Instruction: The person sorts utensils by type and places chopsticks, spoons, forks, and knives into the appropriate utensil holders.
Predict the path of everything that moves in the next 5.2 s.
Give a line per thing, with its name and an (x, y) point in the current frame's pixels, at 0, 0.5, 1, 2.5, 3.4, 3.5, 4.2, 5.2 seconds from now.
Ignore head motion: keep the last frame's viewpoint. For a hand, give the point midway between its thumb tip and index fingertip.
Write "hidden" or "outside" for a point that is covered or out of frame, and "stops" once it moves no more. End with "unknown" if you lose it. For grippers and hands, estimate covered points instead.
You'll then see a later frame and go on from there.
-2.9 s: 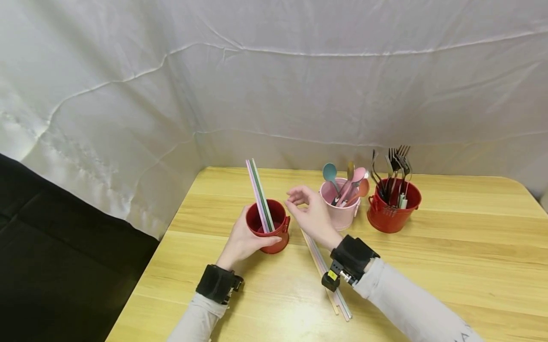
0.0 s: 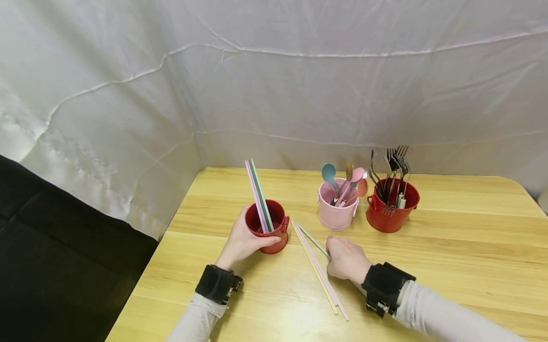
pale green chopstick: (332, 261) (334, 261) (329, 255) (292, 200) (282, 168) (281, 170) (265, 193) hidden
right hand: (333, 262) (334, 261) (327, 252) (295, 205) (283, 178) (282, 180) (282, 192) (306, 237)

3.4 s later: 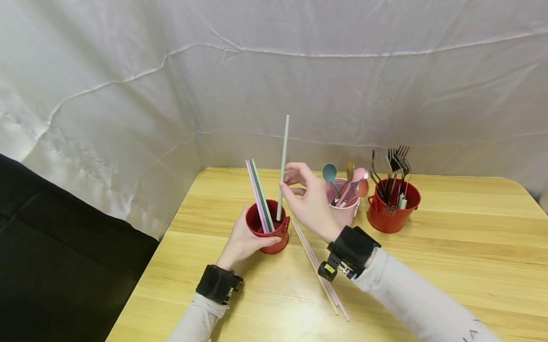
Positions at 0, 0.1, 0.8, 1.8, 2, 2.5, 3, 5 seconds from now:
pale green chopstick: (283, 168) (282, 170) (266, 193) hidden hidden hidden hidden hidden
pale pink chopstick: (322, 272) (322, 272) (322, 272) (322, 272) (322, 272) (322, 272) (324, 272) (329, 255)
right hand: (284, 178) (283, 180) (282, 192) (307, 237) (311, 246) (322, 266) (325, 267) (326, 255)

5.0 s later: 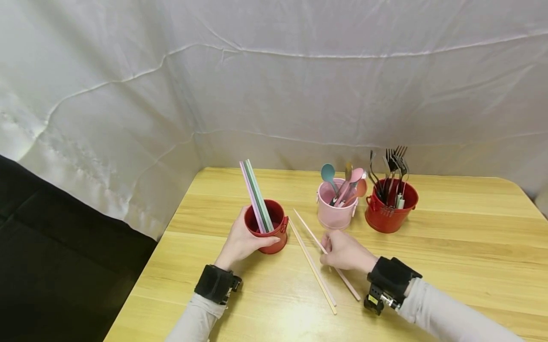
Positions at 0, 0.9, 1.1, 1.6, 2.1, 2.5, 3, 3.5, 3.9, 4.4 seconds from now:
pale pink chopstick: (327, 255) (306, 214) (300, 203) (291, 177) (286, 171) (279, 188) (262, 195) (262, 195) hidden hidden
right hand: (325, 254) (309, 219) (303, 211) (292, 189) (285, 184) (279, 194) (284, 203) (295, 213) (304, 222) (309, 239)

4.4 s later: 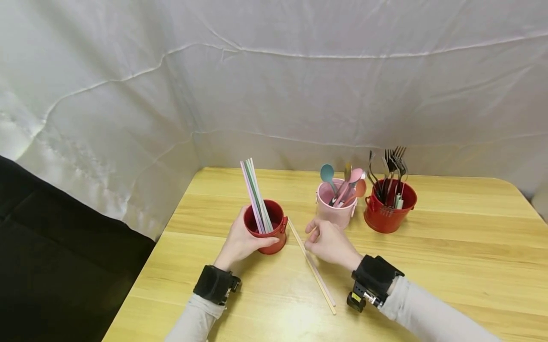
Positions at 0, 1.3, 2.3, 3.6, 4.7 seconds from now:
pale pink chopstick: (313, 263) (315, 262) (320, 261) (328, 257) (322, 238)
right hand: (309, 239) (314, 261) (319, 259) (327, 258) (321, 241)

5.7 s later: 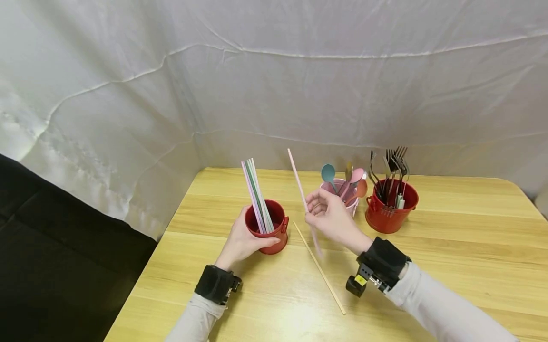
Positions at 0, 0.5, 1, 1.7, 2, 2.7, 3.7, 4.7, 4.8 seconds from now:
pale pink chopstick: (305, 203) (295, 179) (289, 164) (246, 200) stops
right hand: (308, 210) (297, 191) (289, 179) (282, 189) (289, 196) (304, 220) (315, 258) (321, 264) (321, 265)

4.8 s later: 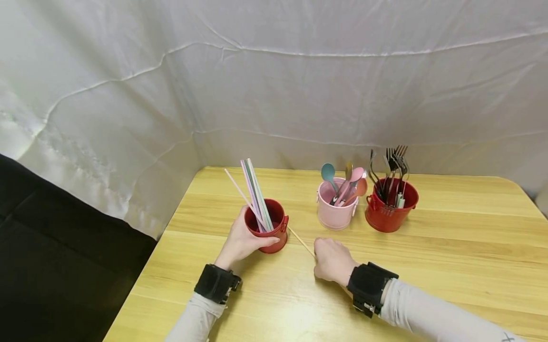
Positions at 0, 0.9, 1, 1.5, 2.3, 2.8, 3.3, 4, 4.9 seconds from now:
pale yellow chopstick: (323, 263) (324, 261) (323, 260) (315, 245) (305, 217) (297, 196) (294, 172) (284, 171) (263, 195)
right hand: (321, 264) (321, 257) (319, 256) (315, 242) (307, 219) (298, 202) (293, 181) (284, 179) (292, 201)

